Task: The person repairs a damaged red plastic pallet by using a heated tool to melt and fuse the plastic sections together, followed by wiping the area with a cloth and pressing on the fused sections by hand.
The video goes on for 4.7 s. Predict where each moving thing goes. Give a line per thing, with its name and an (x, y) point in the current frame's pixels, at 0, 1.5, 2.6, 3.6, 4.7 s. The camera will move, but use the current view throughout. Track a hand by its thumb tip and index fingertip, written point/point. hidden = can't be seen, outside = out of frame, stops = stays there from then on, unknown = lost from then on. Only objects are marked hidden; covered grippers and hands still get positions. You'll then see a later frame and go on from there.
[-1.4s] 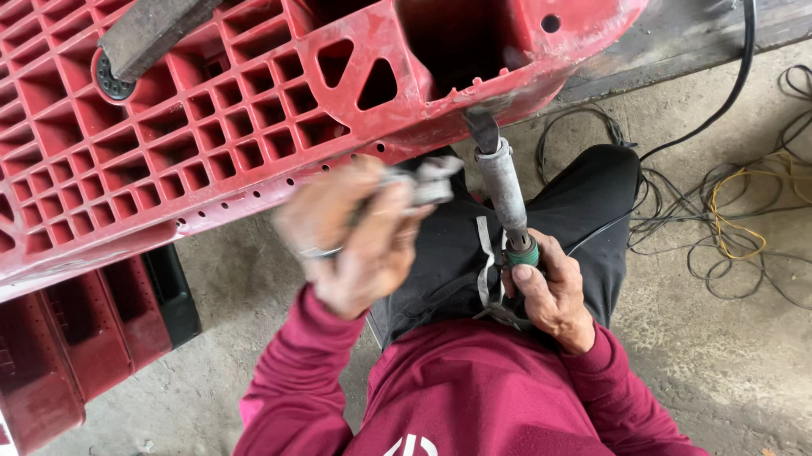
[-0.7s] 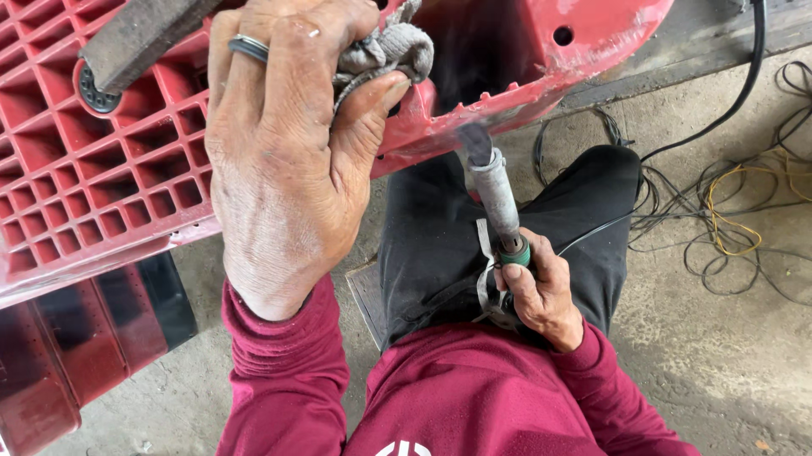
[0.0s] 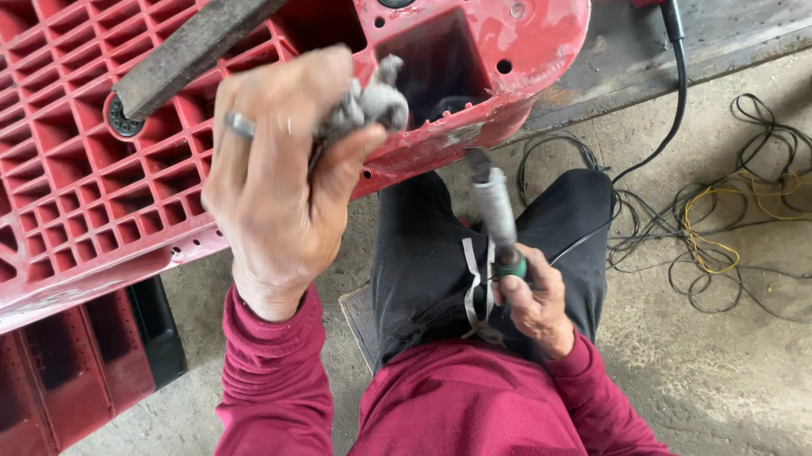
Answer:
gray cloth rag: (370, 104) (420, 218) (384, 193) (366, 176) (367, 181)
left hand: (382, 134)/(350, 83) (424, 233)/(408, 220) (394, 213)/(366, 201) (376, 182)/(350, 161) (377, 186)/(353, 164)
right hand: (507, 278)/(503, 252) (517, 259)/(523, 233) (509, 255)/(516, 228) (499, 257)/(506, 232) (502, 260)/(509, 237)

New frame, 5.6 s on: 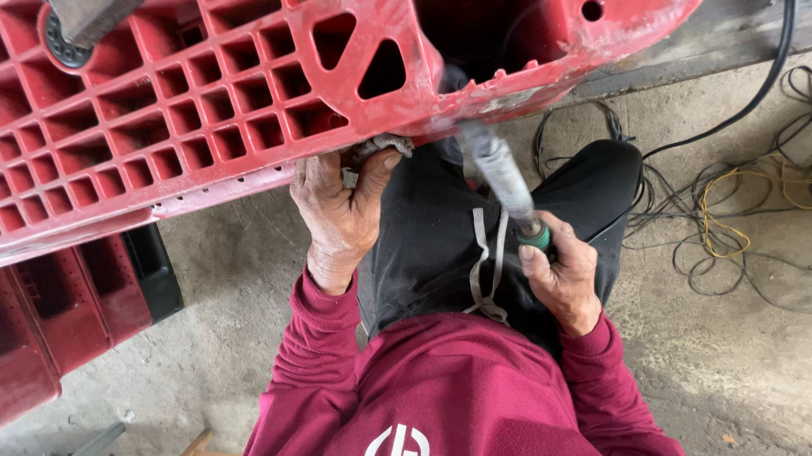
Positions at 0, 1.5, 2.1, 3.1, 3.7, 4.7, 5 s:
right hand: (524, 240)/(535, 212) (514, 240)/(522, 215) (519, 239)/(527, 210) (512, 243)/(523, 215) (522, 250)/(525, 218) (509, 260)/(513, 228) (512, 262)/(515, 228)

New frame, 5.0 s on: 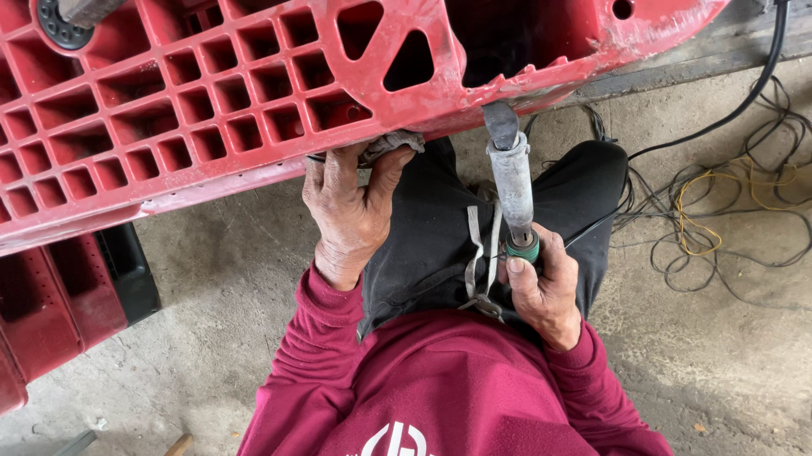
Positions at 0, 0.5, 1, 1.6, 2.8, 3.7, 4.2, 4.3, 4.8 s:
green-handled soldering iron: (516, 209) (550, 224) (557, 229) (582, 208) outside outside outside stops
gray cloth rag: (395, 143) (478, 146) (473, 149) (545, 209) outside outside outside outside hidden
red heat gun: hidden hidden hidden (745, 159) (745, 159) (745, 159) (745, 159) (745, 159) outside
left hand: (409, 154)/(376, 127) (492, 165)/(464, 154) (478, 142)/(487, 132) (543, 221)/(546, 207) (526, 6)/outside outside outside outside outside
right hand: (514, 258)/(517, 225) (540, 283)/(537, 249) (555, 288)/(553, 255) (597, 274)/(584, 243) (751, 12)/outside outside outside outside outside

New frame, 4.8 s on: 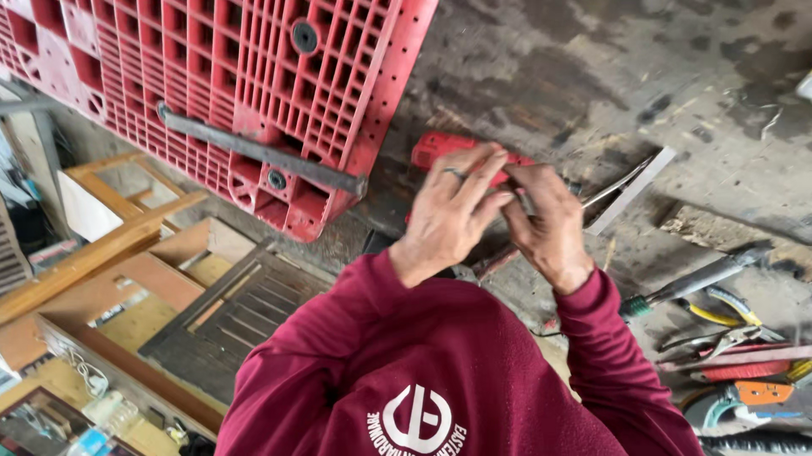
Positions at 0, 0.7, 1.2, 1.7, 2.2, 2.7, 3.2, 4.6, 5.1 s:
red plastic pallet: (203, 63) (203, 63) (203, 63) (203, 63) (203, 63) (203, 63) (203, 63) outside outside
long flat metal bar: (264, 152) (264, 152) outside (476, 40) (565, 25) (583, 6) outside (641, 74) (641, 74)
red heat gun: (476, 158) (522, 33) outside (610, 82) (650, 99) (653, 78) (656, 220) stops
left hand: (503, 198)/(498, 153) (423, 58)/(407, 19) (497, 73)/(519, 41) (520, 129)/(529, 122) (576, 140)/(569, 139) (569, 121)/(566, 120) (580, 88)/(601, 65) (439, 35)/outside (444, 37)/(433, 4)
right hand: (510, 195)/(508, 167) (473, 97)/(495, 92) (496, 44)/(528, 36) (566, 114)/(604, 98) (616, 130)/(658, 97) (601, 73)/(607, 62) (648, 28)/(647, 24) outside outside

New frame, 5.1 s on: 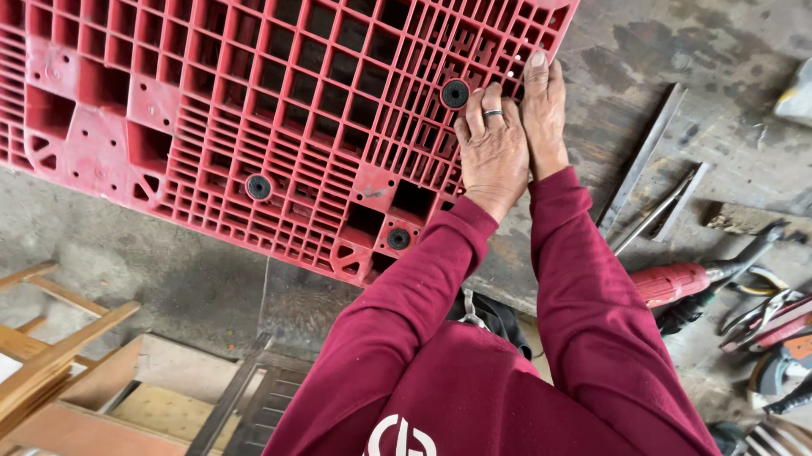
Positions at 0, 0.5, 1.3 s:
red plastic pallet: (285, 76) (402, 121) (425, 116)
left hand: (514, 133)/(506, 101) (507, 249)/(492, 217) (523, 219)/(522, 172)
right hand: (540, 59)/(529, 71) (522, 215)/(510, 190) (616, 111)/(623, 75)

